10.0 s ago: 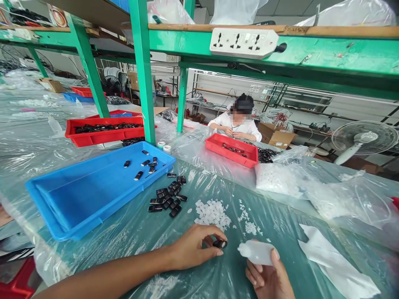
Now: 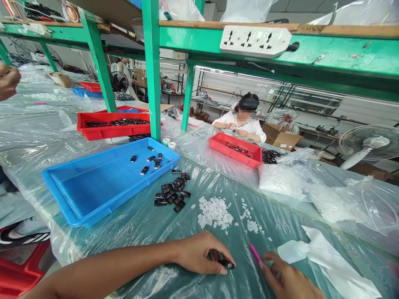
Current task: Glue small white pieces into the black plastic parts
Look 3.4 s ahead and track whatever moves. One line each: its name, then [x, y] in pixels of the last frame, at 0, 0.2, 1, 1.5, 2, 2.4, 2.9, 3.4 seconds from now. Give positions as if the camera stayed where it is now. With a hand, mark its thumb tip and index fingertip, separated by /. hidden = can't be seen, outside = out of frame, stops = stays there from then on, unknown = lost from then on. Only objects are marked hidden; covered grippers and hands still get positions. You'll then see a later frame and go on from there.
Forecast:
small black plastic part: [223, 260] [223, 264] [224, 256] [225, 245] [223, 238] [217, 222] [219, 230] [226, 237]
left hand: [228, 277]/[239, 267] [227, 283]/[240, 272] [228, 269]/[237, 260] [227, 252]/[230, 262] [227, 241]/[222, 256] [223, 226]/[221, 238] [222, 221]/[226, 238] [226, 239]/[232, 247]
right hand: [261, 260]/[262, 260] [258, 254]/[256, 254] [225, 226]/[226, 226] [234, 247]/[232, 239] [232, 250]/[228, 235] [236, 238]/[232, 228] [231, 236]/[225, 235] [236, 238]/[231, 236]

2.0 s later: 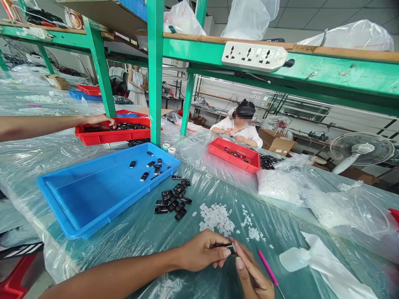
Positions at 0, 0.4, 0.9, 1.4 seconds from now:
small black plastic part: [228, 248] [222, 230] [223, 239] [230, 246]
left hand: [233, 251]/[228, 266] [228, 234]/[225, 247] [227, 230]/[231, 247] [232, 248]/[237, 256]
right hand: [237, 259]/[232, 244] [240, 246]/[235, 236] [234, 245]/[228, 244] [240, 246]/[234, 244]

